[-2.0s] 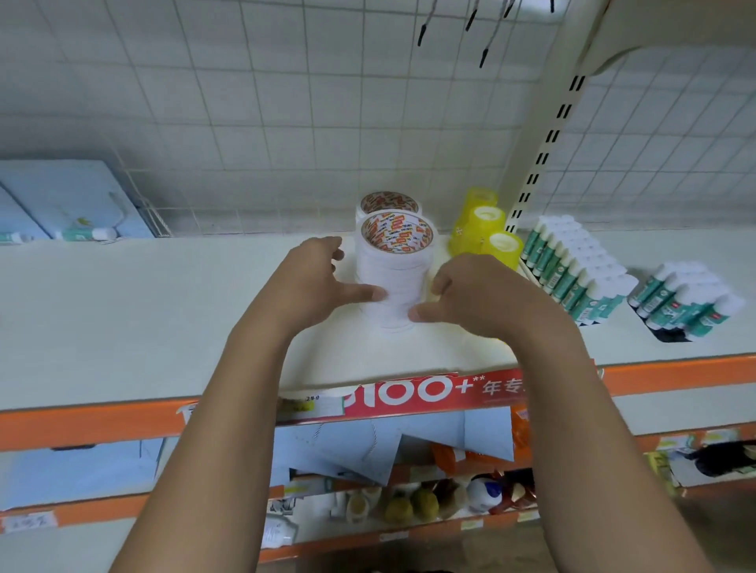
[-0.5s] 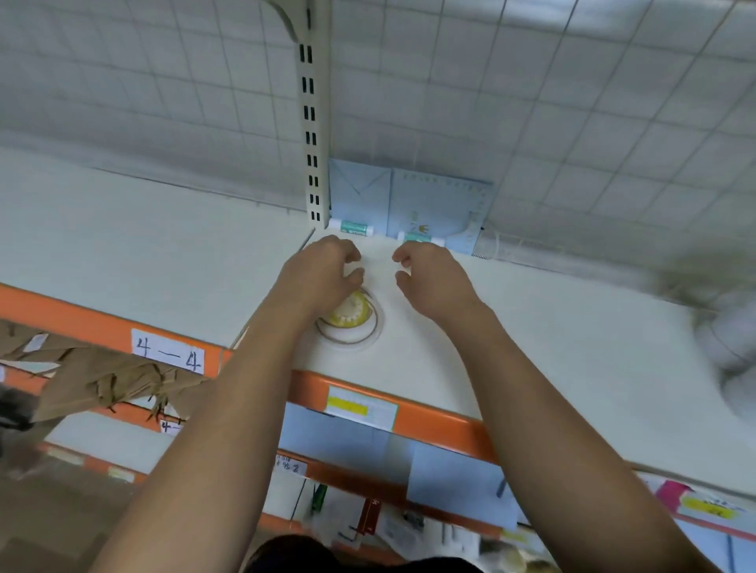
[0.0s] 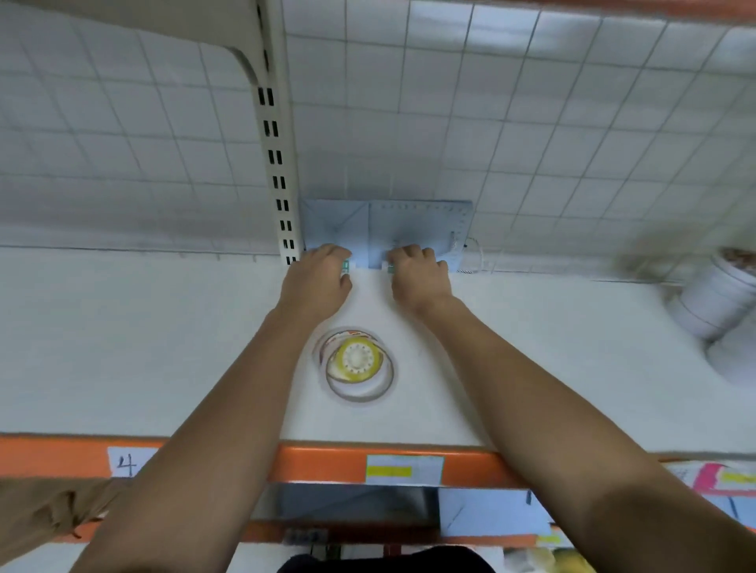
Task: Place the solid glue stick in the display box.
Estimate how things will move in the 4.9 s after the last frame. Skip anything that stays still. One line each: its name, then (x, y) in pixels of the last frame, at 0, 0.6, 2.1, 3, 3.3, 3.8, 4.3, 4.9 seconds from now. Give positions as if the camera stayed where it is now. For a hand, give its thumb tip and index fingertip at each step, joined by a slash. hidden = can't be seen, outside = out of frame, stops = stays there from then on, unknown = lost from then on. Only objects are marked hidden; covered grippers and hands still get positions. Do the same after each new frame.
green and white glue stick: (345, 267) (350, 279) outside outside outside outside outside outside
green and white glue stick: (387, 266) (384, 276) outside outside outside outside outside outside
left hand: (342, 276)/(346, 253) (339, 279)/(345, 271) outside outside outside outside outside outside
right hand: (408, 278)/(397, 254) (394, 281)/(390, 272) outside outside outside outside outside outside

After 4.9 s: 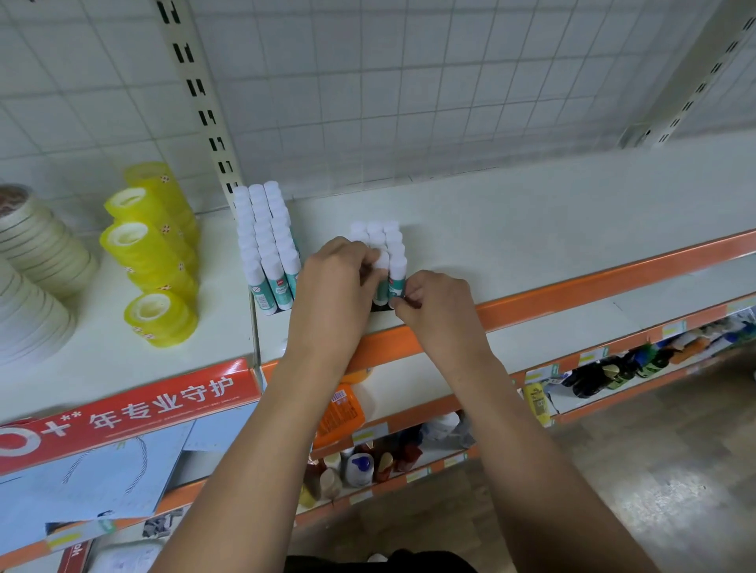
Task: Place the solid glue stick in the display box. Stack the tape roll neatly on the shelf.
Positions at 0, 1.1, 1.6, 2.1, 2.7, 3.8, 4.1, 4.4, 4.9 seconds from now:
green and white glue stick: (380, 279) hidden (339, 326) (357, 320) (346, 279) (368, 283) (363, 278) stops
left hand: (377, 269)/(374, 264) (363, 293)/(356, 285) (326, 326)/(333, 310) (336, 320)/(349, 309) (344, 273)/(341, 254) (368, 279)/(355, 249) (269, 317)/(278, 307) outside outside
right hand: (393, 297)/(405, 297) (393, 298)/(408, 293) (352, 317)/(357, 309) (357, 323)/(362, 303) (394, 299)/(410, 299) (406, 298)/(417, 296) (304, 331)/(295, 331) outside outside

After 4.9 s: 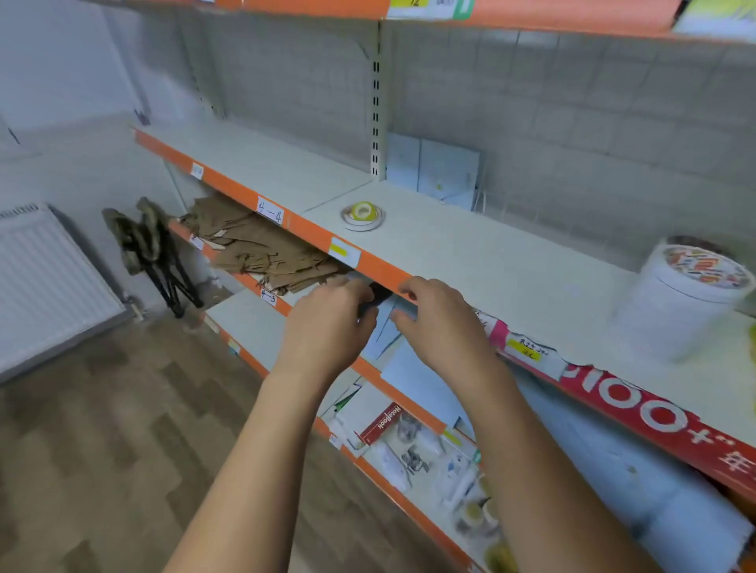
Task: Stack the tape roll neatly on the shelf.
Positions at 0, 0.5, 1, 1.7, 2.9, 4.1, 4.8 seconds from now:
thin white tape roll: (364, 220) (364, 220) (364, 220) (390, 216) (611, 345) (706, 258) (714, 267)
thin white tape roll: (354, 215) (354, 215) (354, 215) (370, 205) (569, 313) (628, 234) (723, 254)
left hand: (371, 303)/(369, 292) (335, 242)/(336, 239) (326, 209)/(332, 208) (368, 220)/(374, 189) (572, 336)/(588, 297) (638, 252)/(642, 206) (736, 283)/(728, 220)
right hand: (397, 308)/(403, 288) (355, 240)/(361, 231) (333, 220)/(369, 196) (364, 218)/(401, 192) (576, 343)/(622, 321) (671, 266)/(702, 238) (699, 294)/(725, 269)

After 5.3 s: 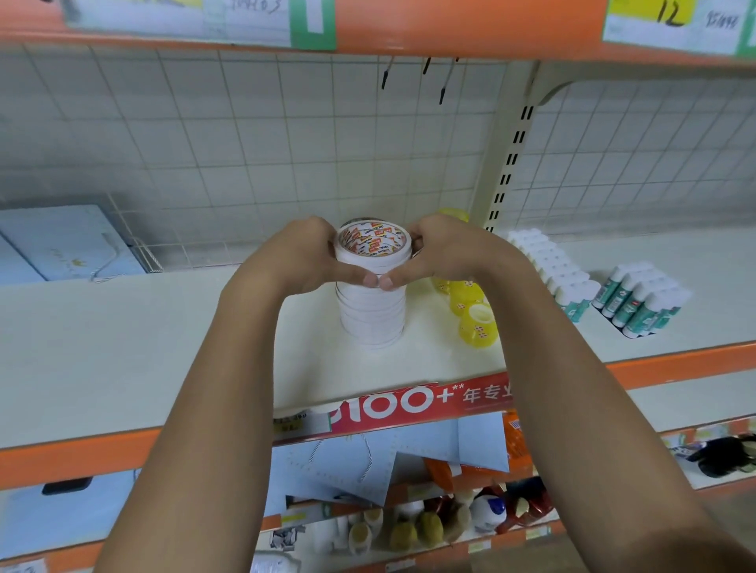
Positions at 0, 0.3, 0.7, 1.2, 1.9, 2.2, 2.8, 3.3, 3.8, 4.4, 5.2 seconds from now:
small yellow tape roll: outside outside outside outside outside outside (332, 371) (493, 323) (482, 317) (479, 314) (486, 313)
left hand: (382, 280)/(343, 271) (377, 281)/(359, 266) (355, 318)/(317, 303) (87, 379)/(82, 377) outside outside (295, 375)/(304, 354) (458, 352)/(455, 333) (463, 333)/(454, 319) (471, 318)/(461, 317) (473, 327)/(459, 314)
right hand: (380, 287)/(389, 266) (379, 293)/(376, 258) (385, 322)/(410, 306) (115, 372)/(122, 354) outside outside (309, 390)/(324, 351) (483, 337)/(485, 305) (471, 331)/(488, 294) (476, 336)/(481, 318) (504, 337)/(510, 307)

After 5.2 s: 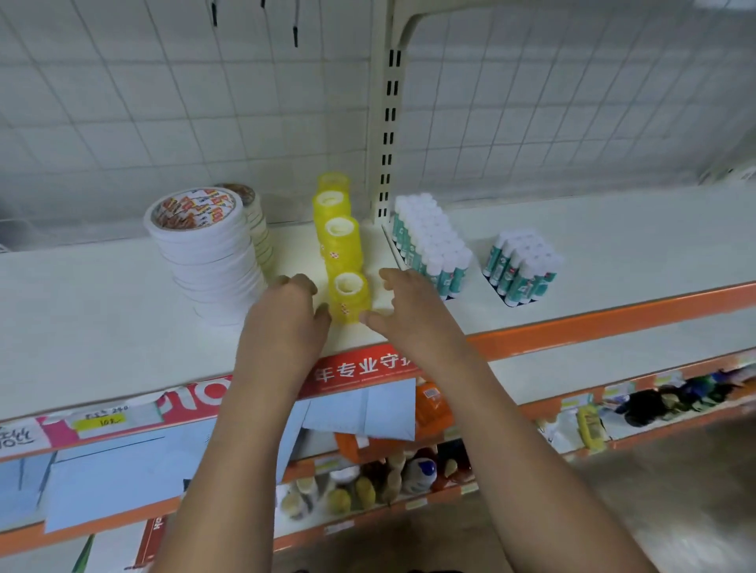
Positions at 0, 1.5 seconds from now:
small display box of glue sticks: (522, 267) (474, 251)
left hand: (323, 303)/(313, 290) (453, 270)/(447, 236)
right hand: (359, 313)/(376, 280) (475, 234)/(469, 216)

